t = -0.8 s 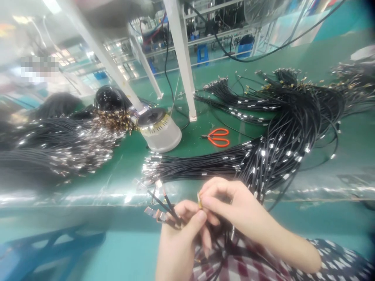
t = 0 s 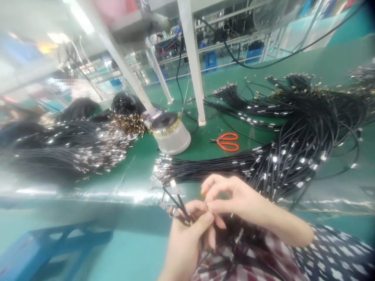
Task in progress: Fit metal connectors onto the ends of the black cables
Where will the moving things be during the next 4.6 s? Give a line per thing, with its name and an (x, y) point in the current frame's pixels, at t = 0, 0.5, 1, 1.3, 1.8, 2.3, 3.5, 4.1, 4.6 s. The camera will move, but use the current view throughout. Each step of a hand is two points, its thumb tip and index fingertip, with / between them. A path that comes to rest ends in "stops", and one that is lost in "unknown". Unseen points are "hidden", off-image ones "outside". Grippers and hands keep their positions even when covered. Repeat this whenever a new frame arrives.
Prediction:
bunch of black cables with metal connectors: (183, 212) (183, 205) (195, 213) (181, 210) (185, 208) (187, 216) (189, 220) (185, 222) (184, 222)
small piece of yellow tape: (203, 194) (208, 184) (213, 173) (225, 176) (225, 182) (223, 198) (214, 208) (214, 210) (211, 206)
left hand: (215, 210)/(212, 216) (213, 204)/(213, 208) (221, 227)/(222, 224) (203, 202)/(215, 215) (207, 197)/(210, 208) (221, 212)/(219, 219) (222, 214)/(221, 230) (213, 208)/(219, 236) (215, 213)/(209, 221)
right hand: (204, 206)/(207, 210) (228, 277)/(217, 280) (215, 180)/(223, 192) (231, 178)/(239, 190) (233, 199)/(244, 207) (227, 199)/(232, 194) (215, 206)/(228, 202) (214, 207)/(227, 204) (220, 196)/(221, 197)

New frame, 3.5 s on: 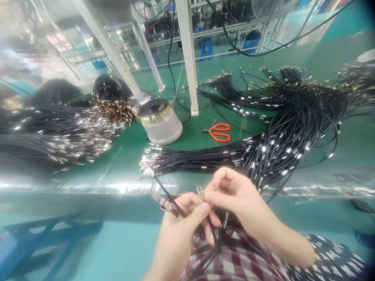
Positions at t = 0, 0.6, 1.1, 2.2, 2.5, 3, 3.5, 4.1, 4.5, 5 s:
bunch of black cables with metal connectors: (177, 208) (173, 211) (171, 211) (172, 210) (175, 209) (169, 204) (187, 204) (188, 202) (170, 204) (173, 215)
small piece of yellow tape: (203, 196) (202, 198) (200, 195) (198, 199) (198, 204) hidden hidden hidden hidden hidden
left hand: (211, 202)/(209, 217) (201, 196)/(207, 223) (204, 201)/(198, 209) (207, 206)/(199, 213) (207, 210)/(208, 217) (197, 196)/(201, 196) (224, 211)/(220, 214) (218, 208)/(217, 218) (183, 180)/(197, 194) (213, 215)/(210, 211)
right hand: (204, 194)/(218, 190) (203, 195)/(216, 193) (209, 185)/(210, 186) (197, 198)/(210, 185) (199, 207)/(198, 185) (214, 187)/(213, 206) (188, 173)/(184, 171) (180, 189)/(180, 184) (231, 176)/(232, 186) (217, 163)/(218, 172)

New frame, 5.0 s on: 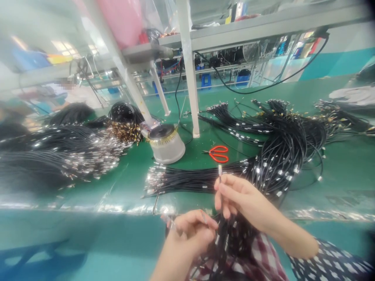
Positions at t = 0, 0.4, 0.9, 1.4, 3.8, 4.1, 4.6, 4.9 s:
bunch of black cables with metal connectors: (179, 230) (178, 224) (177, 227) (184, 232) (177, 223) (179, 227) stops
small piece of yellow tape: hidden hidden hidden hidden (200, 179) (201, 198) (200, 206) (200, 207)
left hand: (215, 231)/(212, 229) (205, 209)/(207, 216) (211, 217)/(209, 220) (214, 219)/(216, 224) (200, 208)/(205, 215) (204, 210)/(207, 220) (205, 211)/(207, 226) (205, 213)/(207, 225)
right hand: (217, 182)/(219, 190) (207, 228)/(220, 231) (207, 226)/(219, 230) (201, 209)/(200, 217) (199, 177)/(200, 181) (202, 206)/(208, 213) (201, 207)/(205, 211) (200, 205)/(205, 211)

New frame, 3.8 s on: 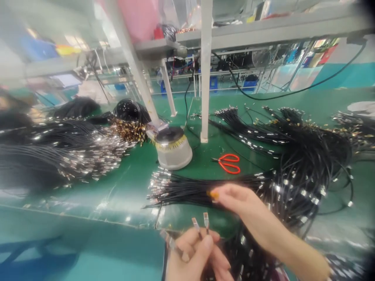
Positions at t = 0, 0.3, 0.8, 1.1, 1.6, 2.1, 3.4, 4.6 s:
bunch of black cables with metal connectors: (187, 250) (190, 257) (190, 258) (189, 260) (189, 262) (188, 266) (180, 256) (182, 259)
small piece of yellow tape: (214, 195) (218, 221) (216, 231) (215, 232) (214, 228) (214, 230) (210, 229) hidden
left hand: (216, 234)/(220, 241) (220, 237)/(224, 249) (221, 238)/(223, 258) (221, 240)/(224, 257) (222, 242)/(227, 259) (220, 240)/(225, 256) (217, 237)/(211, 253) (214, 237)/(221, 255)
right hand: (214, 194)/(214, 197) (220, 233)/(226, 242) (217, 233)/(223, 239) (216, 230)/(222, 238) (214, 226)/(220, 235) (214, 228)/(222, 237) (215, 227)/(213, 232) (211, 230)/(220, 242)

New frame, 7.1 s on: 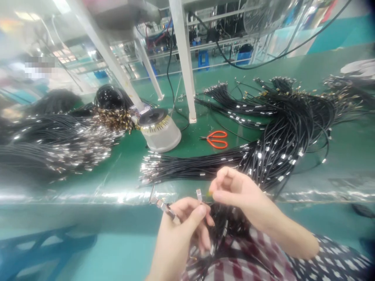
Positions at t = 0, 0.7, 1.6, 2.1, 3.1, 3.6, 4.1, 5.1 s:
bunch of black cables with metal connectors: (172, 215) (174, 215) (173, 215) (174, 217) (172, 215) (170, 206) (183, 214) (169, 206)
small piece of yellow tape: (210, 193) (205, 202) (202, 201) (200, 202) (198, 204) hidden hidden hidden
left hand: (208, 204)/(208, 217) (211, 205)/(209, 224) (202, 200)/(209, 220) (207, 208)/(200, 214) (204, 206)/(203, 215) (199, 198)/(202, 198) (221, 219)/(212, 217) (196, 197)/(194, 205)
right hand: (211, 194)/(220, 186) (205, 199)/(216, 188) (202, 201)/(215, 193) (205, 197)/(221, 190) (197, 197)/(201, 184) (212, 273)/outside (185, 192)/(186, 195) (179, 139)/(180, 143)

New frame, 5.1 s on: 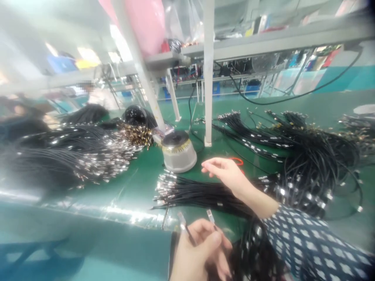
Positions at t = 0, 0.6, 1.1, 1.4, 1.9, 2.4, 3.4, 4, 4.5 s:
bunch of black cables with metal connectors: (191, 236) hidden hidden hidden (199, 247) (206, 255) (210, 266) (207, 262) (206, 254)
small piece of yellow tape: hidden hidden hidden hidden (233, 218) (240, 237) (239, 242) (236, 242) (232, 242)
right hand: (203, 163)/(202, 166) (188, 138)/(190, 138) (189, 137)/(190, 137) (187, 137)/(188, 135) (235, 219)/(239, 227) (241, 241)/(248, 248) (239, 241)/(249, 250) (240, 239)/(245, 255) (234, 238)/(237, 250)

